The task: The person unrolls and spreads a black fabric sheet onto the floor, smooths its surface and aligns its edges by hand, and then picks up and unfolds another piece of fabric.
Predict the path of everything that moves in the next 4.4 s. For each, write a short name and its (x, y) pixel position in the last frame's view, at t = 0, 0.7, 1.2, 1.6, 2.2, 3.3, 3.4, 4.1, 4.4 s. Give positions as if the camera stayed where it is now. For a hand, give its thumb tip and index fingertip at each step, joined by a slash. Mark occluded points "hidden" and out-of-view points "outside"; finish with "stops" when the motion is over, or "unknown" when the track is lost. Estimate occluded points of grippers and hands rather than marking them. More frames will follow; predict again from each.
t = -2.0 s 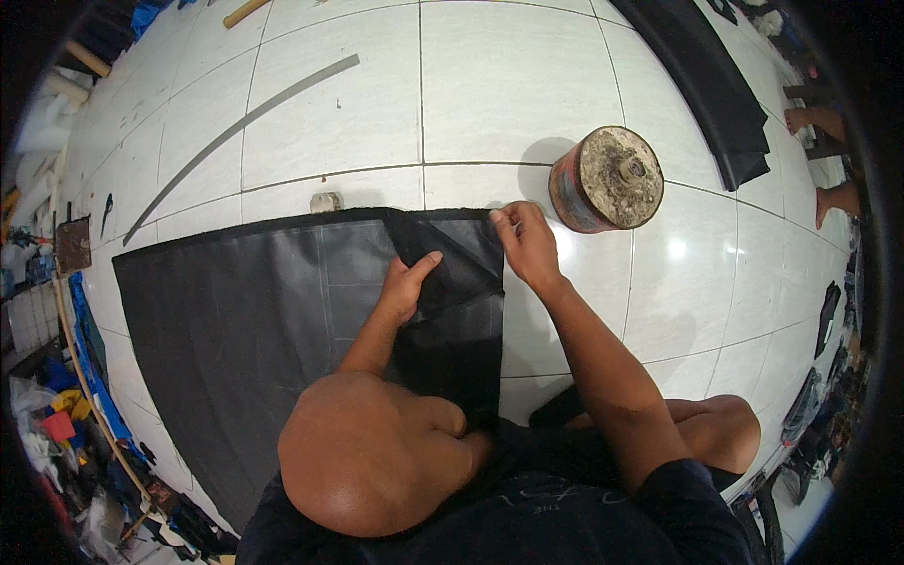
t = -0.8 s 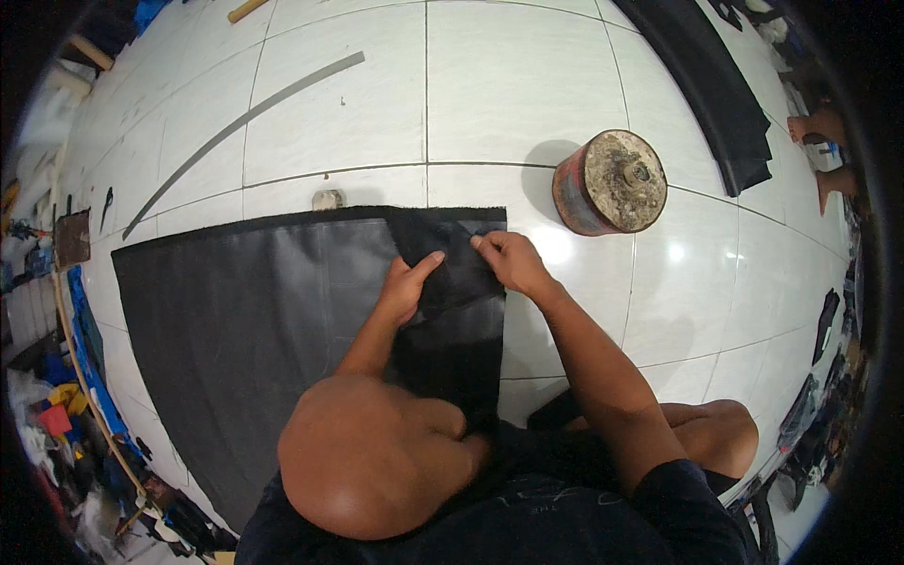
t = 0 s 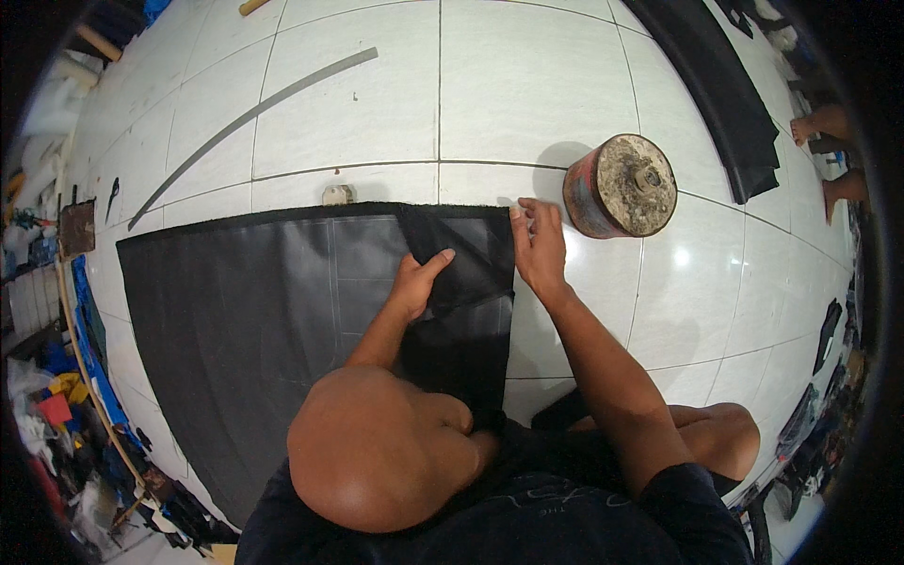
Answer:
right hand: (515, 211)/(523, 208) (503, 222)/(515, 219) (487, 241)/(497, 246) (475, 260)/(490, 263) (475, 263)/(490, 263) (494, 236)/(505, 236) (500, 233)/(513, 223) (510, 218)/(522, 215) (473, 266)/(490, 263)

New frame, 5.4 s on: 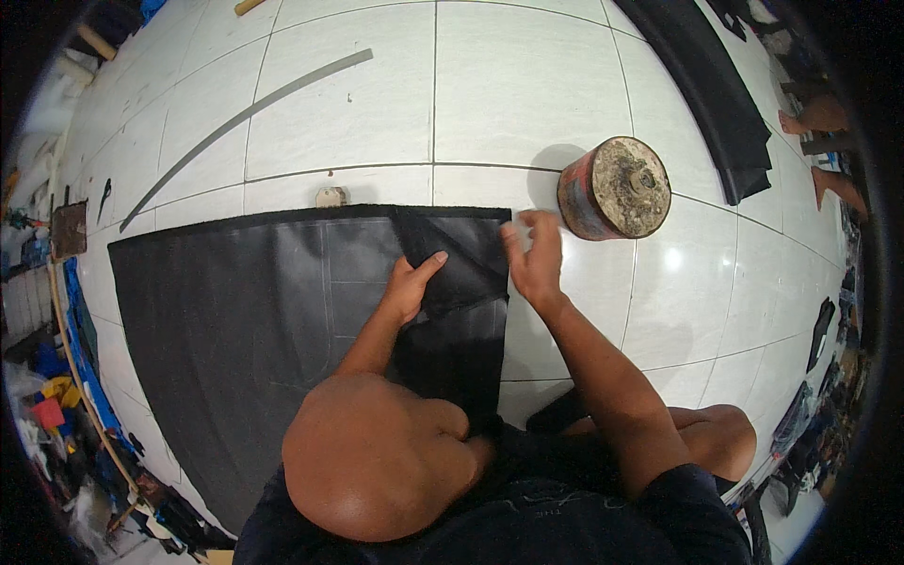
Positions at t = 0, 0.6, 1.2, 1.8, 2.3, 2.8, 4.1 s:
right hand: (508, 224)/(519, 218) (508, 225)/(520, 215) (519, 217)/(525, 210) (506, 226)/(515, 216) (482, 247)/(491, 260) (465, 272)/(481, 265) (478, 249)/(484, 245)

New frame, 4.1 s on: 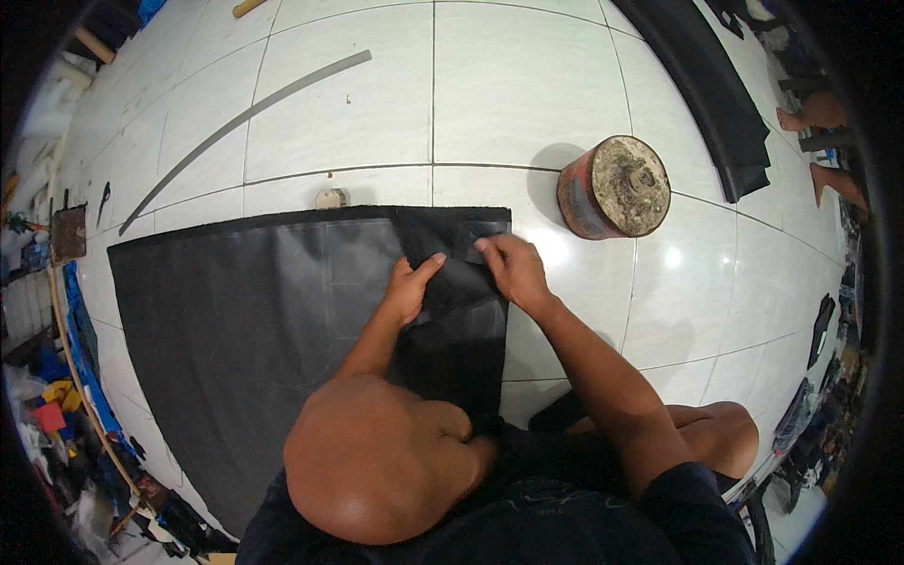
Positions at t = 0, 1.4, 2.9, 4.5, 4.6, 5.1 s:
right hand: (479, 249)/(484, 244) (468, 267)/(479, 242) (482, 249)/(495, 230) (466, 265)/(477, 257) (477, 247)/(487, 240) (467, 263)/(477, 254)

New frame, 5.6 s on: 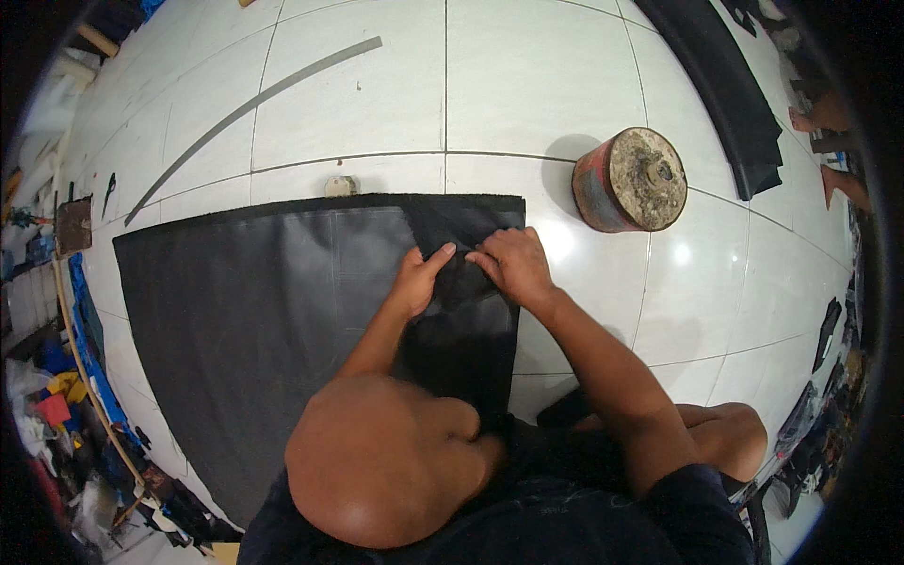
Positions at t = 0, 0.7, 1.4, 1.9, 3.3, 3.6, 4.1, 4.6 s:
right hand: (472, 262)/(486, 253) (475, 253)/(483, 249) (489, 226)/(502, 213) (485, 238)/(493, 234) (487, 222)/(496, 226) (475, 248)/(495, 221) (498, 215)/(510, 201) (480, 234)/(492, 230)

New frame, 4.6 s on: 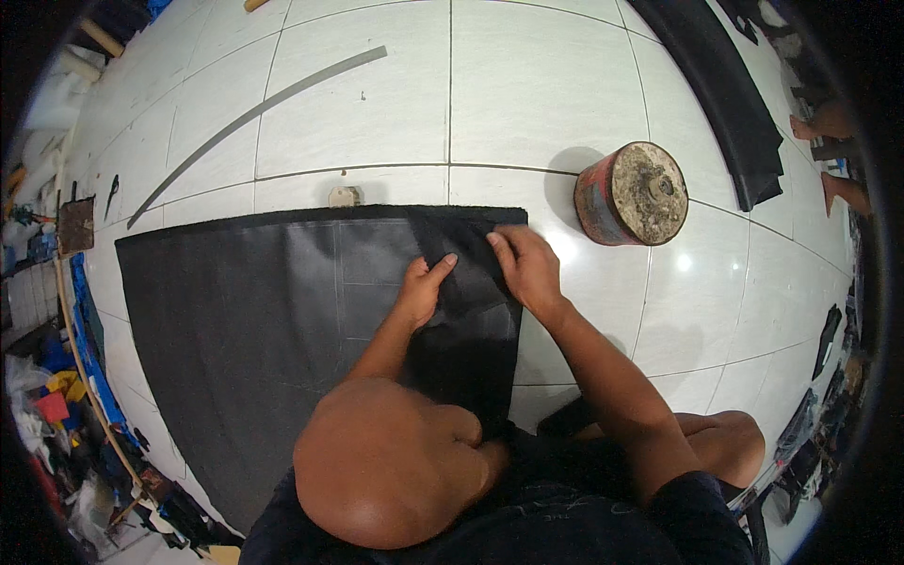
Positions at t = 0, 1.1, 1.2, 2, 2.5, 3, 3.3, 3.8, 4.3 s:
right hand: (489, 246)/(500, 242) (471, 283)/(485, 266) (474, 272)/(486, 265) (476, 278)/(489, 263) (500, 239)/(516, 223) (495, 242)/(505, 242) (474, 275)/(486, 258) (496, 240)/(511, 220) (494, 244)/(503, 248)

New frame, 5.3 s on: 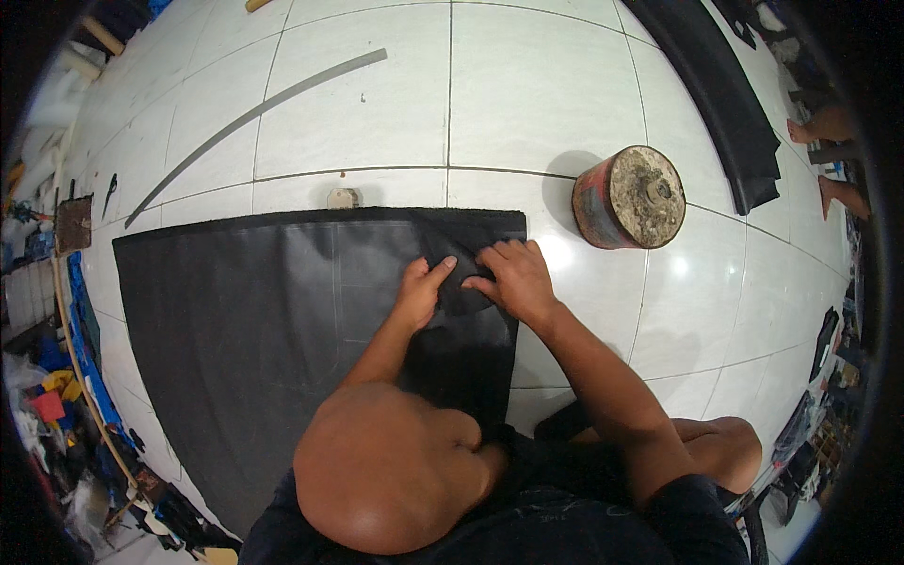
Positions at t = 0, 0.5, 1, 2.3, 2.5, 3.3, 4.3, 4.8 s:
left hand: (452, 259)/(458, 260) (452, 260)/(457, 262) (453, 260)/(460, 259) (456, 266)/(462, 250) (474, 266)/(465, 237) (463, 254)/(453, 211) outside outside
right hand: (472, 277)/(486, 262) (489, 248)/(505, 229) (487, 250)/(494, 254) (523, 197)/(529, 187) (625, 242)/(626, 209) (665, 438)/(663, 403) (685, 557)/(687, 543) (729, 551)/(731, 538)

